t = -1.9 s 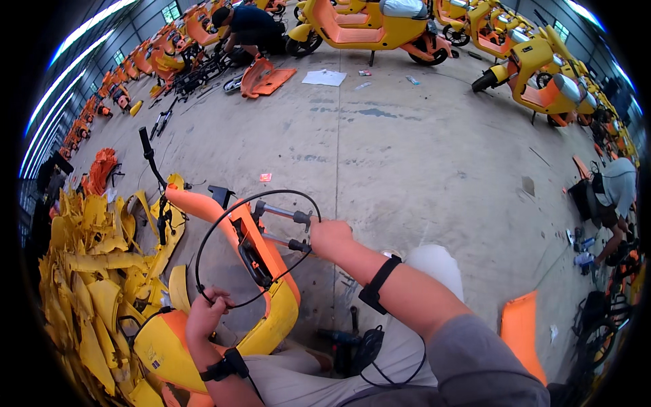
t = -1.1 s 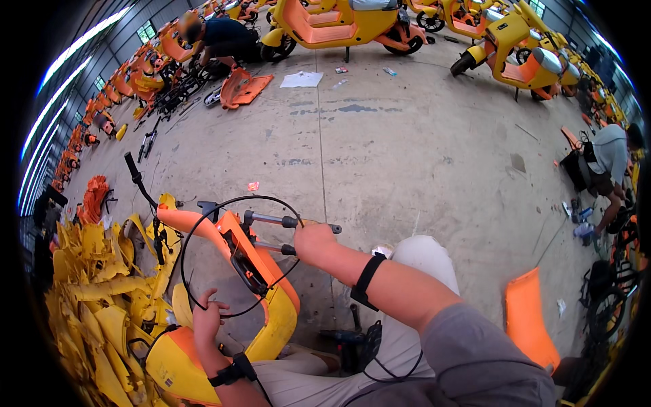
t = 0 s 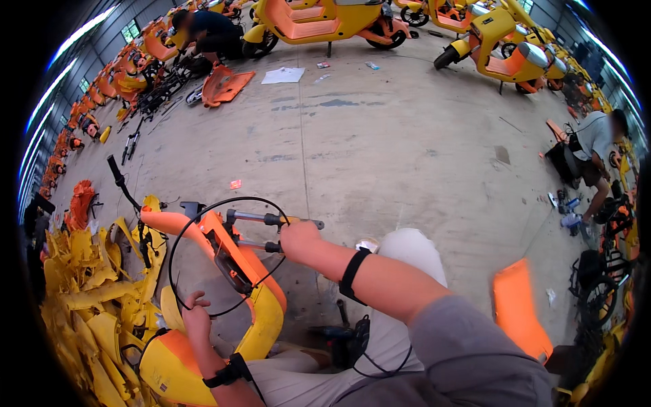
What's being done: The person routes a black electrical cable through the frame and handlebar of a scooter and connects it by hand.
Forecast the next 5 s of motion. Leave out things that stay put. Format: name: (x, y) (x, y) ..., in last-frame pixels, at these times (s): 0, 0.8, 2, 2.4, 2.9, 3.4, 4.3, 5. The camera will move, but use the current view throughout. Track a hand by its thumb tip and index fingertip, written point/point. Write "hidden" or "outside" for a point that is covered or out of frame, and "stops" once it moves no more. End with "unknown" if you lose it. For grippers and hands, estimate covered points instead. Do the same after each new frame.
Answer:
black electrical cable: (216, 206) (205, 188) (210, 188) (201, 188) (194, 200) (235, 196) (247, 236) (243, 226)
left hand: (196, 310)/(200, 293) (203, 308)/(208, 298) (203, 308)/(206, 296) (195, 304)/(197, 293) (189, 299)/(192, 288) (192, 294)/(189, 287) (196, 285)/(188, 284) (186, 299)/(182, 300)
right hand: (290, 246)/(291, 240) (281, 266)/(285, 266) (258, 240)/(257, 210) (259, 225)/(254, 191) (234, 233)/(224, 184) (233, 254)/(211, 211) (223, 279)/(208, 260) (210, 301)/(215, 290)

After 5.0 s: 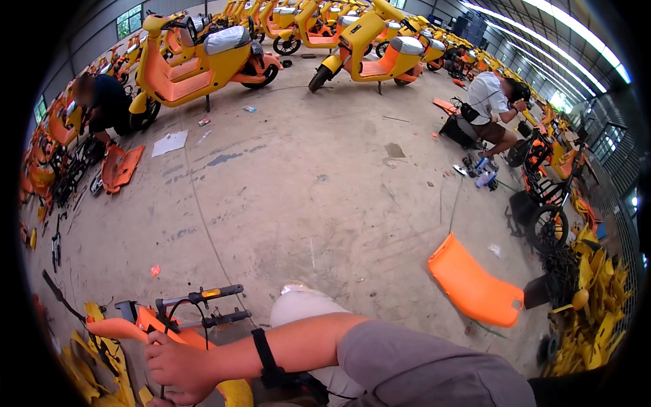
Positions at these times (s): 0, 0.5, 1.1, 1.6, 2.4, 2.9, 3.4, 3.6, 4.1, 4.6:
black electrical cable: (169, 317) (170, 327) (168, 327) (174, 333) (186, 348) (180, 347) (185, 317) (183, 315) (178, 313) (184, 313)
left hand: (157, 397)/(154, 398) (159, 406)/(157, 401) (163, 405)/(157, 404) outside (162, 355)/(170, 367) (158, 356)/(166, 365) (144, 361)/(149, 361) (145, 359)/(146, 356) (150, 371)/(158, 376) (153, 375)/(163, 379)
right hand: (174, 393)/(172, 383) outside/(180, 394) outside/(186, 403) outside/(193, 402) (182, 360)/(191, 350) (177, 361)/(184, 351) (153, 361)/(167, 352) (152, 358)/(169, 351) (153, 361)/(170, 358) (159, 364)/(175, 360)

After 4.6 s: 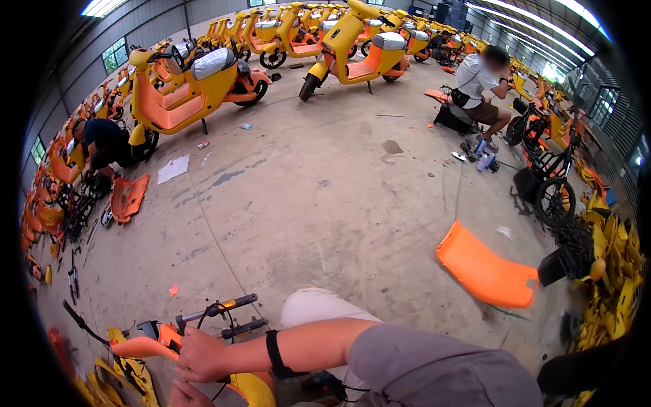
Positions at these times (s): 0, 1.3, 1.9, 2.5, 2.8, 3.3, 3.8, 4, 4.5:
black electrical cable: (200, 322) (202, 322) (202, 324) (210, 318) (224, 318) (220, 321) (219, 323) (217, 323) (202, 323)
left hand: (175, 380)/(185, 384) (175, 379)/(183, 380) (176, 380)/(184, 378) (181, 370)/(190, 377) (185, 364)/(194, 373) (184, 370)/(192, 377) (183, 368)/(190, 377) (187, 365)/(193, 373) (174, 371)/(180, 376)
right hand: (180, 370)/(195, 366) (181, 369)/(197, 366) (183, 369)/(197, 366) (184, 362)/(199, 359) (191, 358)/(197, 351) (189, 360)/(209, 357) (187, 364)/(208, 361) (190, 363)/(205, 360) (179, 369)/(185, 359)

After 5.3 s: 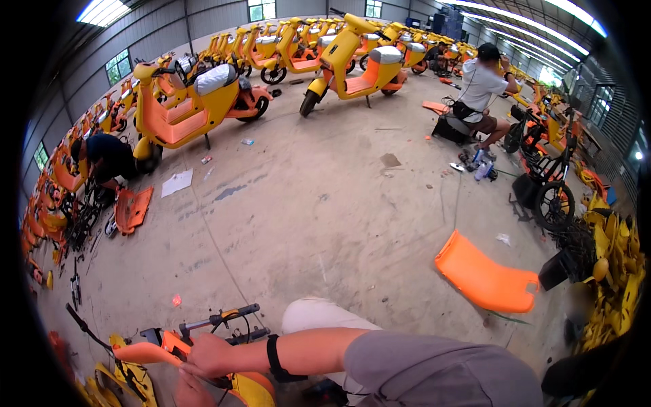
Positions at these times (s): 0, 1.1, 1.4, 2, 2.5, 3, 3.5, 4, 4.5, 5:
black electrical cable: (216, 328) (201, 355) (202, 354) (203, 352) (201, 350) (222, 329) (222, 327) (220, 330) (204, 353) (210, 342)
left hand: (185, 371)/(187, 376) (186, 364)/(197, 376) (184, 364)/(195, 375) (173, 367)/(182, 376) (183, 367)/(189, 373) (186, 369)/(190, 379) (187, 367)/(192, 379) (187, 370)/(191, 381) (186, 364)/(192, 376) (185, 358)/(192, 367)

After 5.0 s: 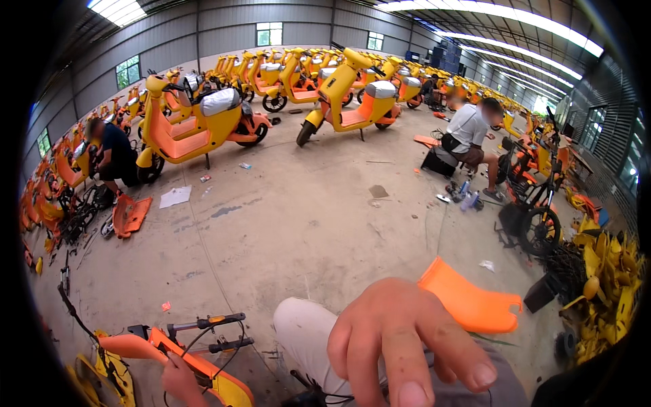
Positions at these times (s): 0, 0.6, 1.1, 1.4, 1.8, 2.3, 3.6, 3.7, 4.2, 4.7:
left hand: (171, 350)/(176, 362) (166, 348)/(169, 360) (167, 354)/(170, 366) (163, 354)/(171, 368) (162, 356)/(168, 366) (162, 358)/(166, 365) (166, 359)/(173, 372) (167, 355)/(173, 368) (167, 356)/(172, 371) (157, 359)/(159, 370)
right hand: (468, 356)/(483, 362) (273, 245)/(267, 241) (217, 305)/(208, 303) (218, 311)/(209, 309) (215, 315)/(207, 312) (214, 315)/(205, 313) (491, 265)/(514, 265) (538, 298)/(555, 304) (562, 327)/(577, 339) (293, 266)/(272, 272)

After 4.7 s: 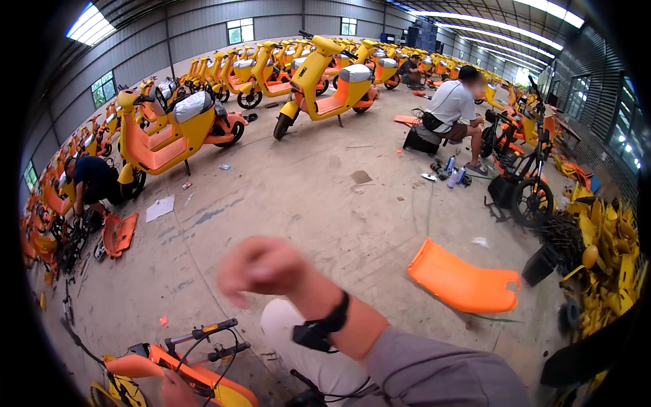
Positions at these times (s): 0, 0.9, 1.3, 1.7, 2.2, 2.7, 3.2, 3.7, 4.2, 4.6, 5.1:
black electrical cable: (189, 350) (210, 334) (206, 333) (208, 330) (190, 366) (217, 331) (190, 356) (195, 347) (201, 345) (200, 348) (199, 354)
left hand: (160, 369)/(164, 379) (168, 367)/(173, 376) (164, 368)/(175, 383) (168, 366)/(172, 372) (176, 370)/(185, 384) (179, 368)/(187, 382) (169, 364)/(178, 376) (173, 360)/(183, 372) (179, 360)/(189, 371) (185, 368)/(193, 378) (178, 371)/(182, 377)
right hand: (257, 274)/(236, 283) (197, 368)/(190, 360) (193, 367)/(195, 365) (187, 365)/(196, 363) (197, 365)/(203, 360) (197, 363)/(202, 357) (192, 338)/(177, 314) unknown

